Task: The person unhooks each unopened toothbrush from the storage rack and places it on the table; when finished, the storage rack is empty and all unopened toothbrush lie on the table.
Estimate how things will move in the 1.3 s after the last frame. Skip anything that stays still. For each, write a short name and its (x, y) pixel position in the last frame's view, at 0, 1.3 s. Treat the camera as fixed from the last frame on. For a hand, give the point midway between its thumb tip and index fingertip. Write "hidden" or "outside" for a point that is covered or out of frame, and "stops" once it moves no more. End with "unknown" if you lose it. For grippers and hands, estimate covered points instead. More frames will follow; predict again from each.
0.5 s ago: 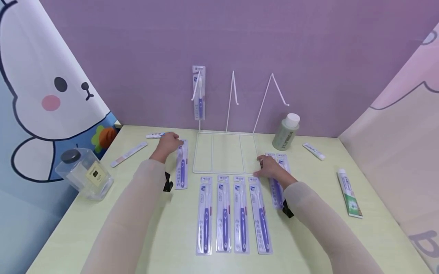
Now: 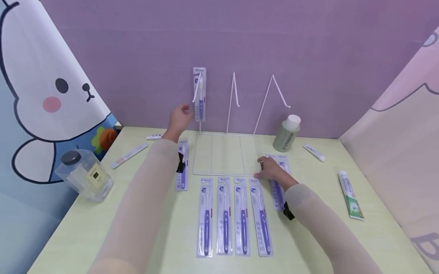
left hand: (189, 109) (198, 98)

